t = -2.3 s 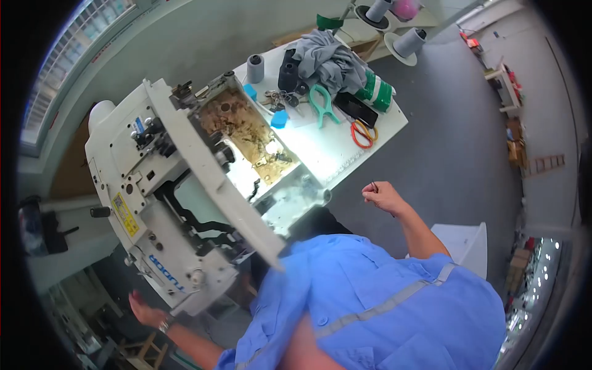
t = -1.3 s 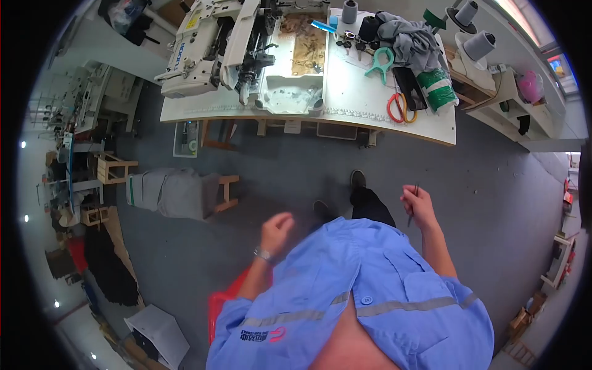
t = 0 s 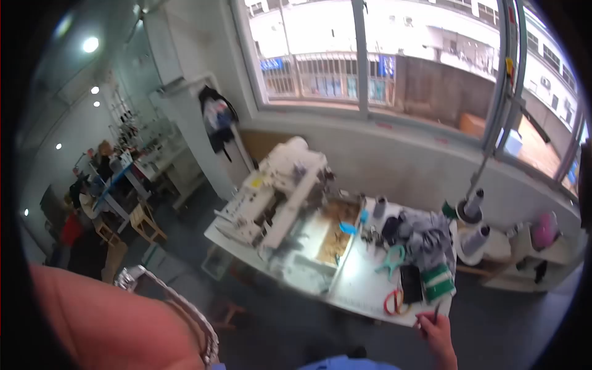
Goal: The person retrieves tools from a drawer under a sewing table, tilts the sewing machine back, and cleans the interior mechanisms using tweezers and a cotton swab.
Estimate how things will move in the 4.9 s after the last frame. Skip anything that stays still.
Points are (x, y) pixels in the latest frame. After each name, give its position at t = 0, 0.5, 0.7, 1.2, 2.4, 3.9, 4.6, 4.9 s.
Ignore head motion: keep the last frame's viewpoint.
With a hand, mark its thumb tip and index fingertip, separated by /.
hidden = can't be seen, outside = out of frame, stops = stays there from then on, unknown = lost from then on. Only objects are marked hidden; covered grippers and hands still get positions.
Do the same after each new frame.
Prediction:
metal tweezers: (436, 314) (393, 326) (380, 336) hidden (398, 288) (301, 254) (286, 240) (283, 241)
left hand: (159, 357)/(116, 280) outside/(368, 348) outside (324, 350)/(327, 341) (326, 331)/(325, 326) (293, 355)/(290, 356) (281, 361)/(279, 361) (279, 367)/(277, 367)
right hand: (422, 318)/(417, 318) (381, 338)/(377, 332) (370, 341)/(364, 335) (354, 339)/(352, 335) (399, 296)/(402, 297) (311, 258)/(312, 257) (296, 247)/(294, 246) (294, 247)/(292, 246)

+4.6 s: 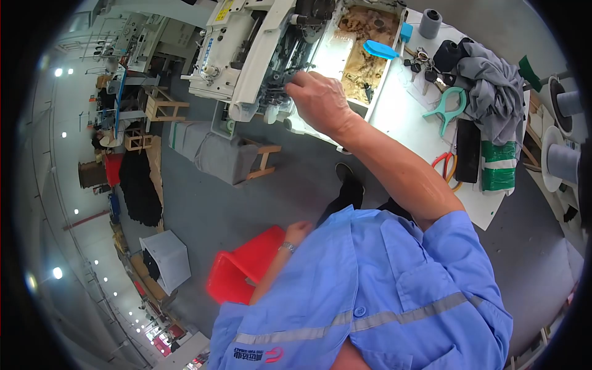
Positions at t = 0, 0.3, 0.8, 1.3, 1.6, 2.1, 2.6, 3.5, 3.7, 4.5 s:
metal tweezers: (280, 88) (277, 90) (274, 90) (287, 90) (328, 103) (344, 116) (275, 97) (271, 94) (270, 94) (282, 102)
right hand: (300, 94)/(297, 93) (296, 95)/(293, 94) (292, 94)/(292, 94) (308, 93)/(305, 94) (350, 111)/(348, 111) (363, 116)/(362, 117) (295, 101)/(289, 99) (290, 98)/(289, 99) (288, 99)/(289, 100) (306, 106)/(300, 103)

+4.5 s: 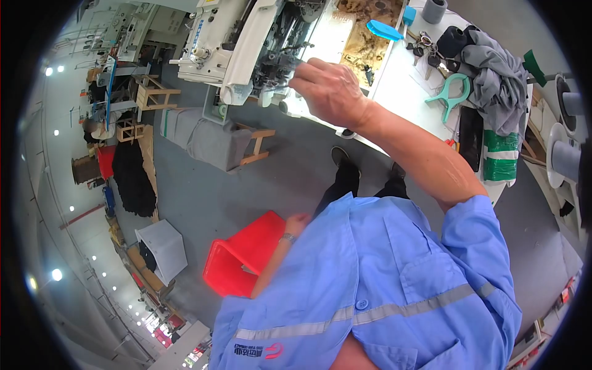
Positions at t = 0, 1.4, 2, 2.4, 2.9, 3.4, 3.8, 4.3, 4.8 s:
metal tweezers: (281, 85) (272, 68) (294, 68) (334, 86) (271, 70) (270, 65) (275, 64) (358, 110) (325, 87)
right hand: (308, 89)/(300, 86) (291, 71)/(289, 72) (321, 72)/(319, 75) (358, 96)/(358, 99) (291, 74)/(290, 75) (292, 71)/(289, 72) (297, 66)/(293, 68) (376, 108)/(377, 111) (339, 89)/(343, 87)

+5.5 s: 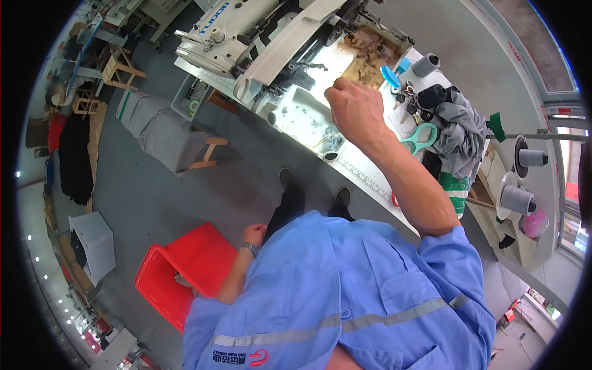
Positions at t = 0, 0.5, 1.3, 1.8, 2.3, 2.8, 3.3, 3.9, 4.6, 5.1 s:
metal tweezers: (329, 100) (324, 91) (351, 138) (363, 147) (379, 161) (343, 142) (330, 137) (342, 127) (347, 128) (344, 142)
left hand: (265, 226)/(266, 226) (266, 227)/(266, 226) (267, 225)/(266, 225) (316, 146)/(314, 145) (315, 140)/(314, 141) (311, 147)/(305, 149) (311, 150)/(308, 154) (313, 152)/(311, 155) (329, 157)/(328, 162) (328, 158)/(328, 162)
right hand: (334, 99)/(335, 99) (340, 100)/(338, 98) (364, 142)/(365, 140) (373, 156)/(374, 151) (385, 170)/(386, 165) (358, 149)/(356, 146) (348, 141)/(344, 140) (354, 137)/(352, 133) (356, 136)/(355, 132) (347, 144)/(344, 144)

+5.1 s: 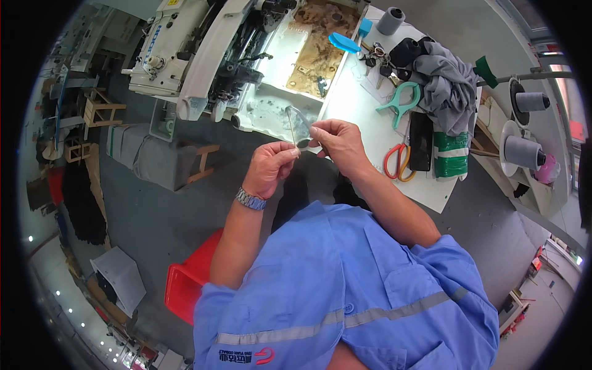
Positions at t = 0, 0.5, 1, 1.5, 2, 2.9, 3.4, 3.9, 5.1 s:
metal tweezers: (309, 127) (308, 128) (313, 136) (312, 137) (307, 139) (302, 138) (301, 133) (305, 129) (302, 122)
right hand: (312, 129)/(311, 129) (308, 130)/(308, 129) (309, 128)/(309, 131) (309, 129)/(308, 131) (306, 135)/(306, 136) (311, 144)/(311, 143) (310, 140)/(308, 139) (312, 137)/(313, 135) (316, 128)/(316, 125)

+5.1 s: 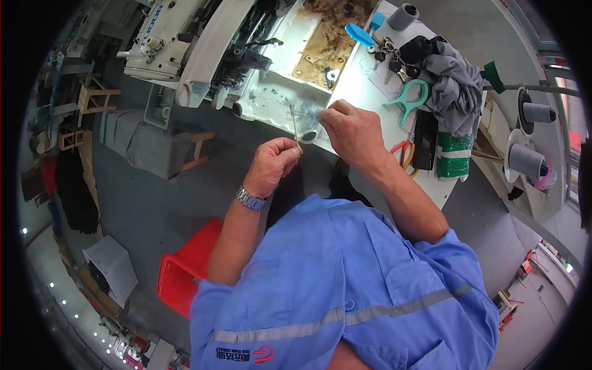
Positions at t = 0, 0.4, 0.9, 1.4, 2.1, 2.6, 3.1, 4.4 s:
metal tweezers: (312, 114) (307, 121) (307, 113) (306, 109) (308, 110) (308, 113) (312, 117) (273, 101)
wooden cotton swab: (295, 126) (288, 121) (288, 120) (289, 125) (287, 126) (289, 127) (277, 121) (265, 141)
left hand: (298, 148)/(300, 153) (293, 143)/(296, 147) (292, 143)/(290, 148) (289, 146)/(285, 149) (283, 147)/(279, 149) (286, 148)/(285, 148) (284, 141)/(286, 143) (268, 161)/(270, 163)
right hand: (326, 121)/(326, 118) (330, 125)/(326, 122) (324, 116)/(324, 115) (319, 113)/(320, 110) (323, 112)/(322, 111) (323, 118)/(322, 117) (326, 122)/(326, 120) (291, 100)/(292, 101)

